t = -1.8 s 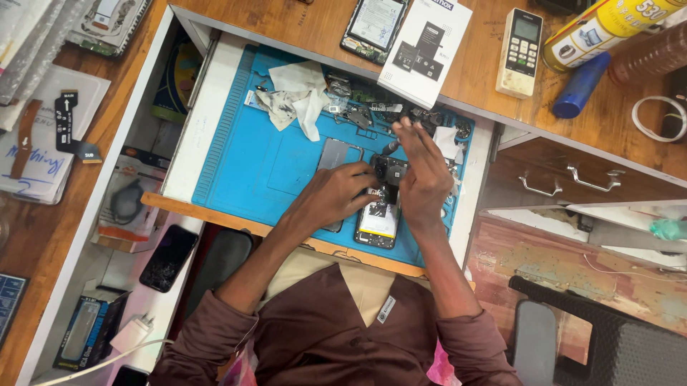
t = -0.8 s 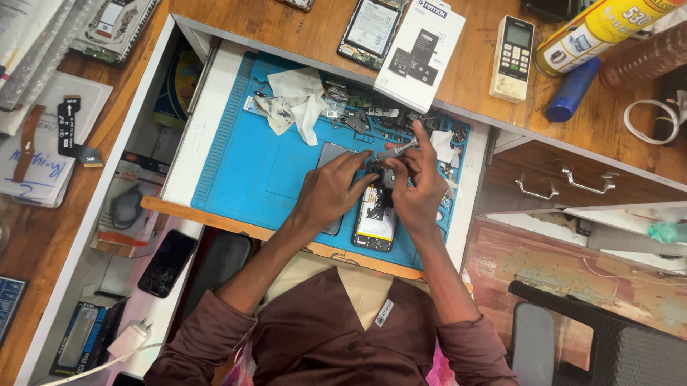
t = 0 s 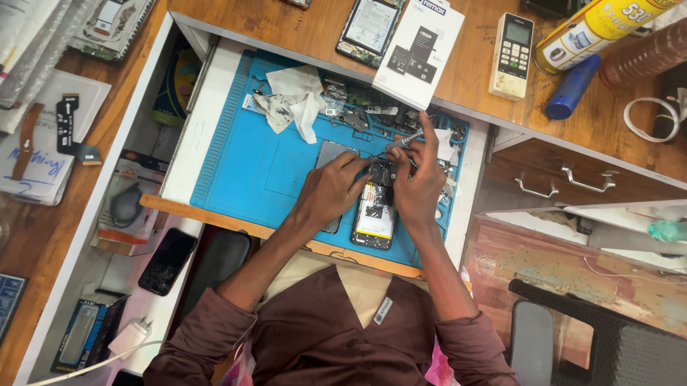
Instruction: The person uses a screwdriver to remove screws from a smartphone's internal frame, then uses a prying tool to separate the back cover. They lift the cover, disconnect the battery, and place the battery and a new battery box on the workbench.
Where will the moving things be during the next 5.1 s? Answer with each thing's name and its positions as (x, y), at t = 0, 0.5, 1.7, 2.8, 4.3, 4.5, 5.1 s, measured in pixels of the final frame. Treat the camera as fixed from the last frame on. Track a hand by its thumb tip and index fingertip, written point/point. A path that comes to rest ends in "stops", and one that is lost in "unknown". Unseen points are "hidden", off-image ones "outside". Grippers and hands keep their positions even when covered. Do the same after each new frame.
silver precision screwdriver: (403, 143) (407, 142) (393, 146) (403, 145) (396, 154) (397, 157) (402, 155)
left hand: (367, 179)/(366, 164) (369, 164)/(373, 157) (329, 177)/(317, 184) (374, 163)/(369, 155) (355, 183)/(335, 177) (360, 179)/(343, 176) (378, 185)/(373, 162)
right hand: (399, 149)/(424, 113) (401, 148)/(427, 114) (416, 161)/(400, 122) (404, 155)/(407, 121) (416, 167)/(406, 130) (422, 173)/(408, 129) (400, 156)/(416, 125)

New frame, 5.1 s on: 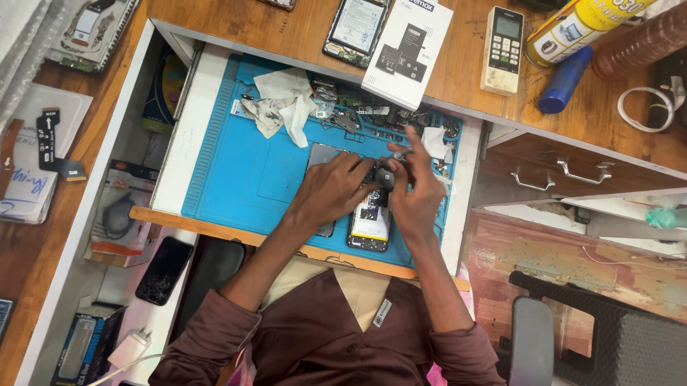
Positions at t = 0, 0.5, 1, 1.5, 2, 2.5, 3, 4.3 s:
silver precision screwdriver: (398, 157) (406, 155) (416, 153) (406, 156) (401, 156) (408, 153) (421, 150) (425, 154)
left hand: (375, 187)/(369, 165) (379, 178)/(375, 167) (335, 184)/(322, 185) (341, 192)/(321, 195) (374, 199)/(366, 192) (372, 191)/(365, 186) (376, 184)/(369, 165) (373, 182)/(370, 169)
right hand: (396, 158)/(411, 126) (404, 159)/(429, 123) (414, 158)/(433, 124) (394, 156)/(406, 133) (420, 167)/(411, 126) (404, 160)/(420, 126) (411, 157)/(437, 124) (412, 160)/(446, 131)

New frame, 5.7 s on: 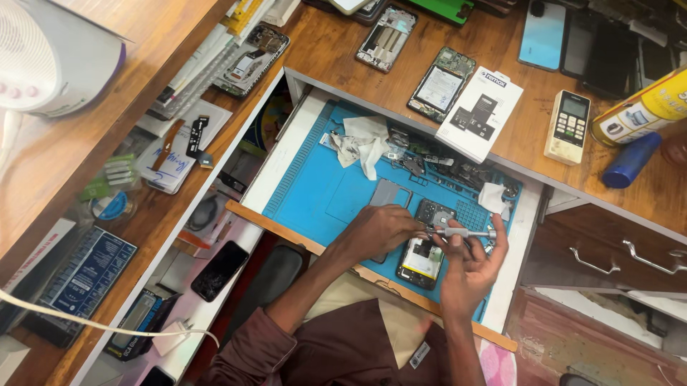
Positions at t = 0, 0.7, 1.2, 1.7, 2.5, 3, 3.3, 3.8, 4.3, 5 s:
silver precision screwdriver: (459, 232) (448, 275) (466, 266) (472, 259) (445, 263) (451, 268) (450, 269) (453, 266) (474, 270) (455, 267)
opened smartphone with exposed battery: (426, 244) (423, 245) (431, 230) stops
left hand: (419, 236)/(420, 228) (378, 201)/(374, 198) (384, 243)/(384, 205) (405, 263)/(410, 224) (422, 277)/(434, 253) (424, 279)/(434, 256) (423, 277)/(435, 256) (423, 278)/(439, 246) (415, 258)/(417, 256) (390, 226)/(382, 219)
right hand: (456, 237)/(496, 216) (411, 295)/(427, 252) (428, 269)/(459, 232) (464, 263)/(492, 237) (460, 289)/(443, 257) (456, 273)/(458, 252) (451, 275)/(457, 255) (463, 275)/(466, 250) (473, 272)/(506, 255) (448, 267)/(459, 253)

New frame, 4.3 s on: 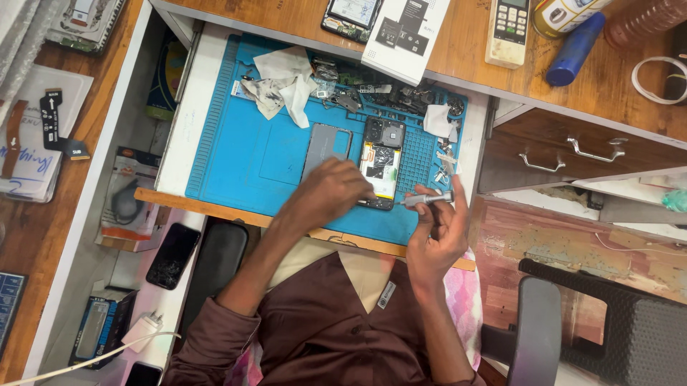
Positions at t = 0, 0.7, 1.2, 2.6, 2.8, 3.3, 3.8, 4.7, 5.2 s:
silver precision screwdriver: (425, 198) (407, 199) (402, 205) (415, 192) (406, 192) (399, 193) (392, 195) (395, 197) (401, 196)
left hand: (365, 197)/(367, 195) (333, 169)/(323, 163) (377, 219)/(379, 201) (355, 186)/(347, 183) (336, 169)/(319, 168) (335, 172)/(321, 167) (372, 216)/(380, 199) (376, 215)/(380, 200) (379, 210)/(378, 204)
right hand: (424, 201)/(455, 176) (399, 200)/(408, 183) (435, 209)/(416, 184) (409, 196)/(429, 171) (406, 198)/(417, 169) (400, 196)/(408, 169) (385, 201)/(395, 186) (414, 205)/(398, 183) (398, 200)/(413, 174)

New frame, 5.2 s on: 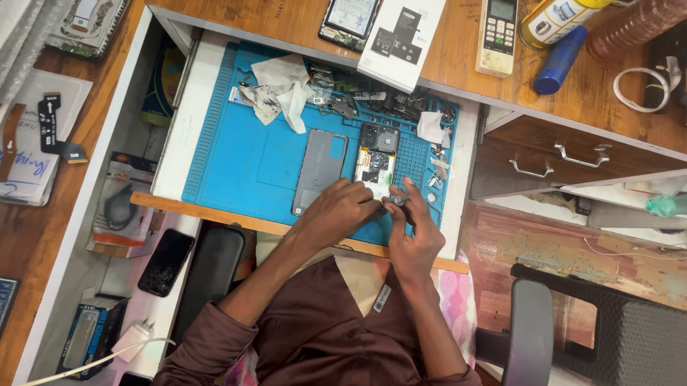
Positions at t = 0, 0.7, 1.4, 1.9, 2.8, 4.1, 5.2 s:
silver precision screwdriver: (397, 199) (392, 194) (385, 202) (384, 206) (391, 205) (375, 202) (383, 201)
left hand: (375, 214)/(375, 208) (316, 164)/(303, 173) (372, 216)/(370, 200) (373, 217)/(372, 205) (371, 216)/(369, 208) (349, 215)/(346, 192) (357, 219)/(362, 200)
right hand: (395, 203)/(408, 178) (388, 198)/(404, 170) (394, 207)/(388, 185) (397, 211)/(390, 188) (390, 208)/(408, 185) (392, 213)/(379, 183) (396, 207)/(388, 179)

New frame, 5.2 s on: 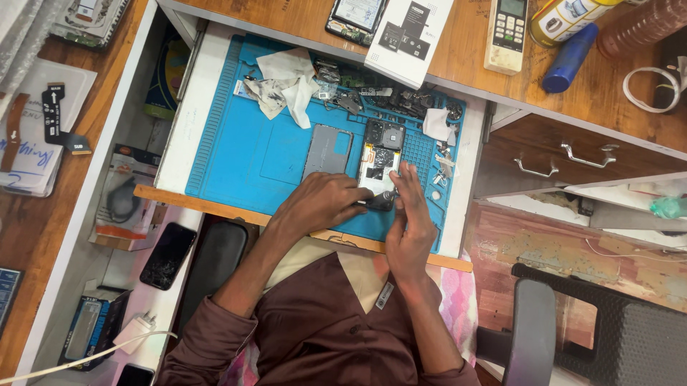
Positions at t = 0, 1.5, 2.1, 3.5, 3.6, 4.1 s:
silver precision screwdriver: (391, 197) (361, 192) (364, 203) (376, 191) (376, 190) (390, 184)
left hand: (363, 215)/(368, 196) (345, 205)/(346, 190) (352, 207)/(355, 191) (350, 208)/(350, 193) (349, 207)/(350, 193) (345, 193)/(346, 186)
right hand: (403, 204)/(396, 175) (363, 195)/(361, 179) (376, 204)/(366, 179) (378, 195)/(393, 164) (377, 194)/(393, 164) (385, 190)/(408, 160)

